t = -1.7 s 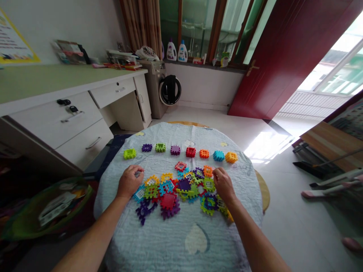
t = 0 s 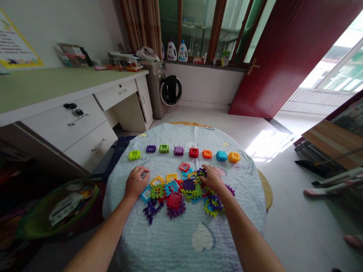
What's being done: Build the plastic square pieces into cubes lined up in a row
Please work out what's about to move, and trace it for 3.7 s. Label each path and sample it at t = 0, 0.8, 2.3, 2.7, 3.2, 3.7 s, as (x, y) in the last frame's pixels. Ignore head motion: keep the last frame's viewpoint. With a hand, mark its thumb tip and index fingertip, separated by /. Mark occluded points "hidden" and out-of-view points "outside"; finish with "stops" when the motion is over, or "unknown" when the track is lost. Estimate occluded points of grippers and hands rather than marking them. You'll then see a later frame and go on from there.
dark purple square piece: (189, 184) (190, 184) (206, 171) (195, 169) (168, 167) (169, 167)
left hand: (147, 173)/(148, 173) (147, 173)/(148, 173) (147, 174)/(148, 174) (154, 173)/(154, 168) (162, 173)/(165, 163) (164, 173)/(170, 166)
right hand: (201, 177)/(202, 166) (192, 183)/(190, 181) (208, 177)/(204, 168) (195, 176)/(193, 166) (168, 172)/(170, 160) (238, 180)/(239, 176)

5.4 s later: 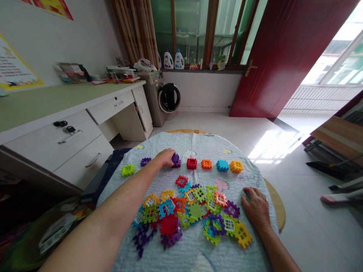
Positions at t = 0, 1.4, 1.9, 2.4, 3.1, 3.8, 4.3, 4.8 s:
dark purple square piece: (175, 159) (147, 161) stops
left hand: (171, 164)/(175, 156) (142, 169)/(148, 159) (125, 177)/(130, 167) (126, 172)/(133, 163) (150, 169)/(153, 162) (144, 199)/(144, 198) stops

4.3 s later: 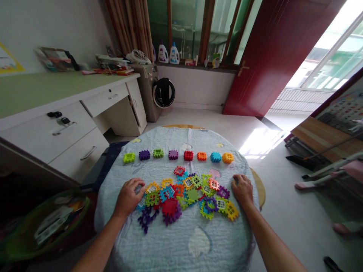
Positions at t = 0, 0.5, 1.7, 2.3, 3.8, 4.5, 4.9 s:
green square pieces: (192, 195) (192, 195) (192, 195) (193, 187) (164, 170) (160, 150) (156, 152)
left hand: (144, 187)/(144, 187) (144, 187)/(144, 187) (142, 187)/(143, 187) (143, 187)/(143, 187) (142, 173)/(144, 172) stops
right hand: (235, 181)/(234, 178) (236, 182)/(234, 178) (199, 204)/(187, 191) (198, 194)/(192, 180) (166, 176)/(164, 164) (161, 157)/(159, 146) (158, 157)/(157, 147)

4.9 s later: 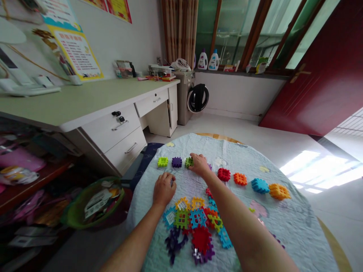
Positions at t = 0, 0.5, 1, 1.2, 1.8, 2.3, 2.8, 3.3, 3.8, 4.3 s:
right hand: (191, 167)/(190, 156) (196, 175)/(196, 160) (192, 201)/(191, 185) (185, 256)/(186, 219) (187, 251)/(187, 234) (201, 238)/(198, 234) (199, 240)/(194, 225) (193, 235)/(189, 230) (255, 225)/(247, 215) (250, 227)/(249, 219)

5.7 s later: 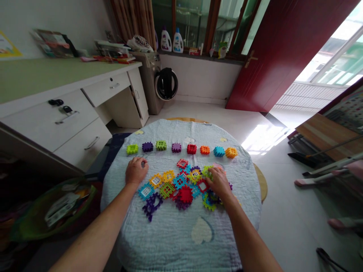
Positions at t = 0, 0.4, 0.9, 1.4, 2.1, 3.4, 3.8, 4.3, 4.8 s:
green piece with white window: (209, 175) (211, 175) (210, 179) (208, 182) (208, 182) (214, 177) (212, 175) (226, 168) (222, 176)
right hand: (206, 177)/(206, 172) (215, 172)/(212, 172) (211, 182)/(209, 172) (214, 180)/(212, 179) (203, 185)/(208, 178) (215, 184)/(211, 171) (212, 181)/(209, 173) (224, 171)/(220, 170) (221, 181)/(222, 169)

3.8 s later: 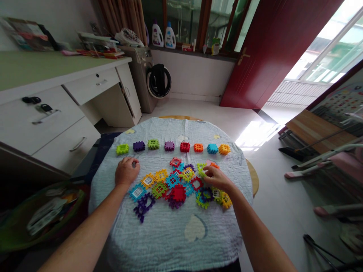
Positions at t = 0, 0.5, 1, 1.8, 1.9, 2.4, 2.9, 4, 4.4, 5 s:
green piece with white window: (204, 173) (218, 165) (215, 173) (212, 176) stops
green piece with white window: (217, 194) (217, 194) (217, 194) (216, 193) (218, 191) (211, 192) (208, 192) (213, 176) (203, 173) (170, 197)
left hand: (136, 164)/(137, 163) (136, 164)/(137, 163) (136, 164)/(137, 163) (136, 164)/(137, 164) (136, 164)/(137, 164) (136, 164)/(137, 163) (136, 164)/(137, 163) (136, 164)/(137, 163) (143, 167)/(144, 163) (169, 210)/(173, 191)
right hand: (206, 178)/(203, 170) (218, 168)/(213, 167) (214, 178)/(216, 166) (218, 201)/(215, 187) (221, 198)/(217, 185) (211, 202)/(206, 181) (209, 202)/(206, 190) (209, 178)/(213, 170) (201, 179)/(203, 167) (170, 211)/(167, 180)

